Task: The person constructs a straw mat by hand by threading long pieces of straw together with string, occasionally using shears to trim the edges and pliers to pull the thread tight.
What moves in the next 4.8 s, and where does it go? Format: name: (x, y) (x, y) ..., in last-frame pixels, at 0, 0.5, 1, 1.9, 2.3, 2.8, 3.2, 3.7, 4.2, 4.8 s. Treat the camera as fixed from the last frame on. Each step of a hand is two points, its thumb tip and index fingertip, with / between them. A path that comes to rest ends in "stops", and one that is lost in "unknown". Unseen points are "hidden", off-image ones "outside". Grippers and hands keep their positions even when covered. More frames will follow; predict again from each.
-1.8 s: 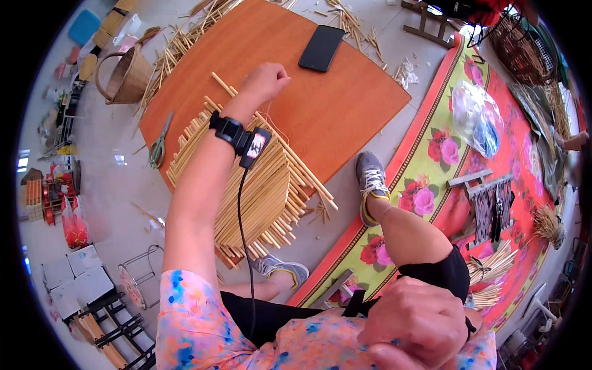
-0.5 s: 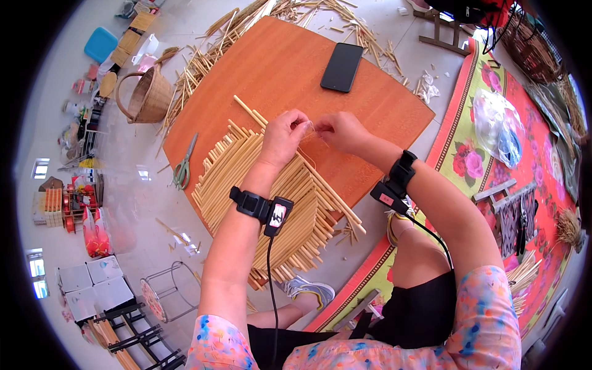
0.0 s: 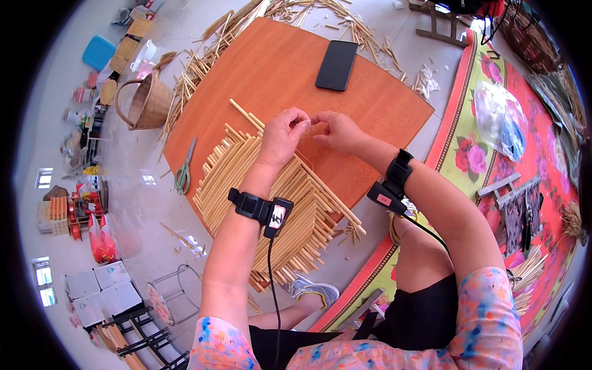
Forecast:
thin metal sewing needle: hidden (320, 121) (343, 108) hidden hidden hidden hidden hidden hidden hidden
short binding string: (304, 148) (308, 129) (316, 116) (285, 108) stops
left hand: (308, 123)/(306, 121) (306, 128)/(305, 120) (298, 120)/(293, 132) (264, 276)/(272, 246) outside/(255, 353) (280, 366)/(281, 350) (285, 348)/(286, 332) (288, 342)/(288, 325) (291, 338)/(289, 318) (294, 335)/(292, 316)
right hand: (315, 137)/(314, 129) (321, 130)/(321, 127) (352, 118)/(352, 119) (451, 286)/(456, 279) (453, 261)/(457, 252) (448, 228)/(450, 223) (449, 232)/(449, 228) stops

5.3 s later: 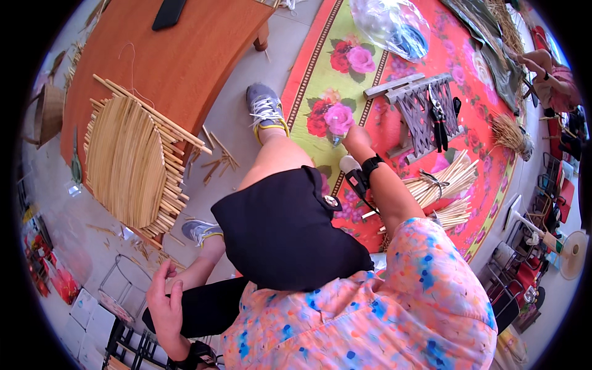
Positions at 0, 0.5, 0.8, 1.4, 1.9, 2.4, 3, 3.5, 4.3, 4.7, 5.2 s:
thin metal sewing needle: hidden hidden hidden hidden hidden (389, 352) (365, 345) hidden hidden hidden (330, 330)
long white thread: hidden hidden (386, 192) (406, 334) (309, 355) (371, 357) (339, 355) (344, 311) (296, 308) (292, 319) (298, 303)
left hand: (178, 284)/(167, 263) (185, 296)/(173, 276) (196, 304)/(180, 288) outside/(264, 352) outside/(296, 366) outside outside/(323, 342) (344, 331)/(344, 301) (294, 338)/(294, 331) (307, 336)/(306, 328) (323, 323)/(321, 312)
right hand: (349, 139)/(350, 136) (380, 172)/(384, 173) (400, 205)/(401, 205) (394, 336)/(401, 338) (335, 342)/(338, 332) (369, 362)/(374, 347) (360, 358)/(336, 334) (356, 302)/(359, 307) (315, 308)/(309, 311) (308, 313)/(310, 310) (322, 312)/(323, 309)

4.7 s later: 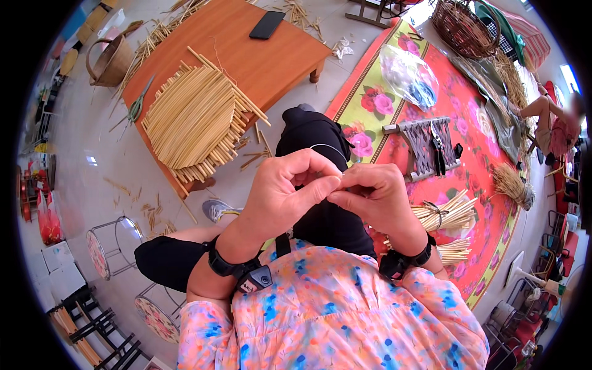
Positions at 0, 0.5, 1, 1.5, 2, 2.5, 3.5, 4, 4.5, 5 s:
long white thread: (331, 148) (334, 150) (340, 151) (339, 150) (343, 155) (349, 158) (348, 157) (348, 161) (347, 157) (347, 154)
left hand: (335, 179)/(334, 179) (347, 175)/(345, 179) (341, 170)/(337, 173) (332, 163)/(329, 162) (335, 166)/(333, 165) (342, 161)/(339, 162) stops
right hand: (331, 195)/(334, 187) (346, 175)/(348, 166) (355, 165)/(360, 164) (346, 173)/(349, 171) (343, 172)/(347, 168) (350, 168)/(353, 165) (346, 172)/(350, 166) stops

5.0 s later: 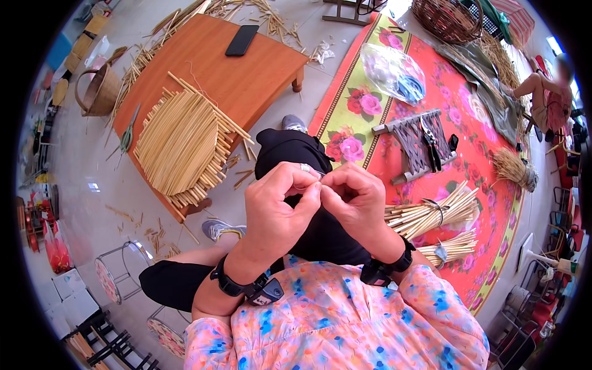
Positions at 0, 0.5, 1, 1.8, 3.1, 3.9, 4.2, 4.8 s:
left hand: (315, 184)/(310, 183) (313, 185)/(314, 182) (312, 182)/(310, 181) (323, 185)/(318, 189) (305, 177)/(300, 175) (312, 179)/(303, 178) stops

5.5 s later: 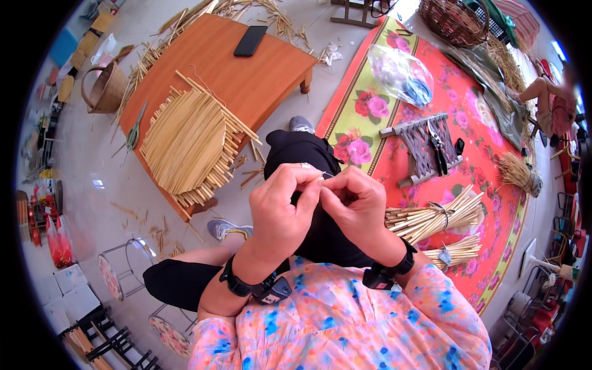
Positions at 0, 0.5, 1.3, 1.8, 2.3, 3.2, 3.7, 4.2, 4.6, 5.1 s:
long white thread: (327, 174) (328, 173) (325, 172) (324, 173) (324, 172) (323, 172) (323, 172) (322, 172) (314, 169) (313, 169)
left hand: (316, 179)/(313, 174) (317, 180)/(312, 175) (316, 182)/(310, 178) (316, 182)/(309, 179) (316, 182)/(309, 181) (312, 182)/(308, 179) (314, 181)/(310, 178) (312, 182)/(309, 181) (313, 185)/(311, 186) (321, 192)/(315, 192)
right hand: (322, 189)/(326, 187) (321, 188)/(325, 186) (320, 189)/(323, 186) (321, 190)/(324, 186) (321, 189)/(324, 186) (319, 191)/(322, 187) (318, 190)/(322, 187) (315, 193)/(319, 189) (323, 183)/(324, 173) (324, 187)/(328, 184)

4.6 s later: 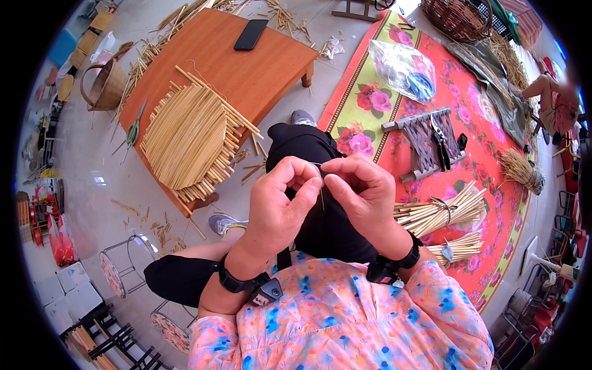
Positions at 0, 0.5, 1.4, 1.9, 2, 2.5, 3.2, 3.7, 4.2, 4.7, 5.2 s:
thin metal sewing needle: (323, 198) hidden hidden (391, 206) (389, 198) hidden hidden (306, 199) (313, 203) hidden hidden
long white thread: (316, 164) (316, 163) (315, 163) (337, 253) (342, 250) (337, 244) (308, 185) (320, 211) (323, 214) (317, 202) (305, 173)
left hand: (315, 180)/(313, 181) (323, 187)/(318, 187) (306, 176)/(303, 175) (300, 368)/(320, 359) (277, 342)/(313, 345) (288, 354)/(318, 348) (304, 182)/(303, 179) (303, 177)/(301, 180) (311, 183)/(309, 184) (296, 174)/(292, 175) (300, 176)/(294, 174)
right hand: (325, 178)/(327, 167) (327, 181)/(331, 179) (312, 193)/(316, 185) (370, 210)/(375, 203) (366, 206)/(370, 198) (361, 197)/(362, 191) (312, 201)/(315, 197) (317, 184)/(321, 171) (312, 179)/(320, 176) (315, 172)/(323, 169) (307, 186)/(314, 182)

